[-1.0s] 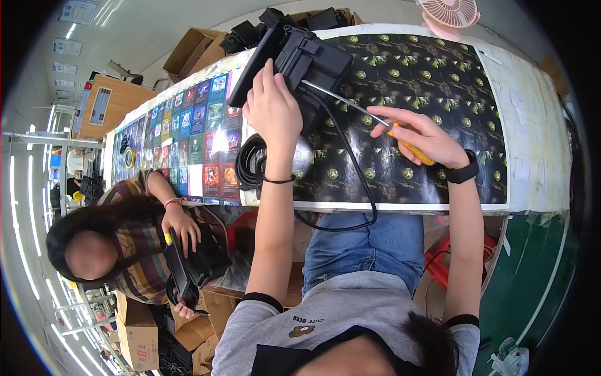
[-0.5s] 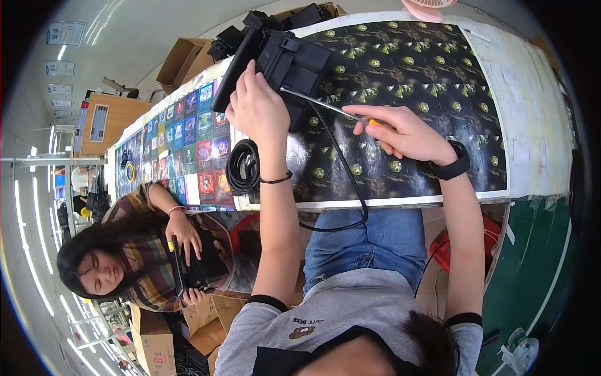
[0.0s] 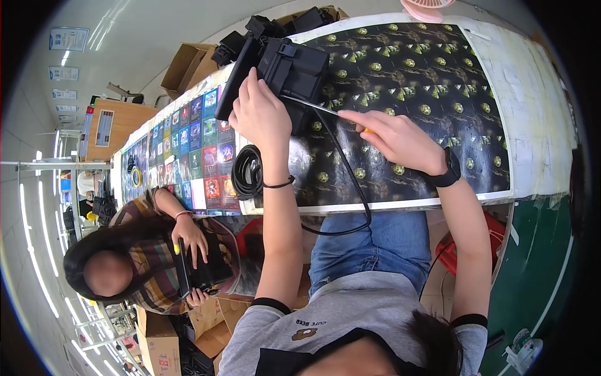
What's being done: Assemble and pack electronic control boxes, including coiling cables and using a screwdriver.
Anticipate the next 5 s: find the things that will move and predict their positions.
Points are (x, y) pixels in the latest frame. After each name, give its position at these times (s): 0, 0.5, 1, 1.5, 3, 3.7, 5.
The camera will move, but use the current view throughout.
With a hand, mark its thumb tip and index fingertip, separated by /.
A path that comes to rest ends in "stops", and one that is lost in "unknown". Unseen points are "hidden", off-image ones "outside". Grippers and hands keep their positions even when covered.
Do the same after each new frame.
black control box with solar panel: (277, 77) (275, 78) (276, 94) (321, 115) (340, 130) (342, 136) (331, 140)
orange-handled screwdriver: (346, 118) (350, 132) (407, 70) (399, 66) (400, 65) (396, 68) (364, 81)
left hand: (261, 80)/(253, 69) (259, 91)/(251, 76) (256, 112)/(254, 99) (328, 146)/(323, 136) (362, 164)/(350, 153) (360, 167)/(361, 150) (290, 178)/(266, 147)
right hand: (366, 134)/(344, 110) (363, 131)/(342, 119) (446, 112)/(431, 116) (387, 95)/(380, 78) (393, 88)/(386, 83) (392, 86)/(384, 84) (407, 67)/(401, 57)

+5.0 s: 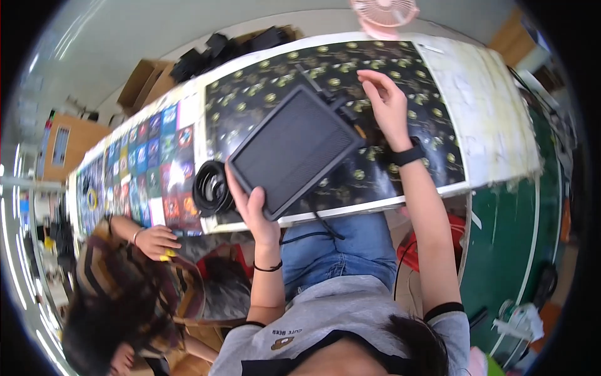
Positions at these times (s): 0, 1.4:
black control box with solar panel: (295, 150) (307, 167)
small white stick: (432, 49) (451, 48)
left hand: (257, 188)/(230, 159) (283, 204)/(242, 158)
right hand: (366, 82)/(361, 73) (455, 61)/(453, 49)

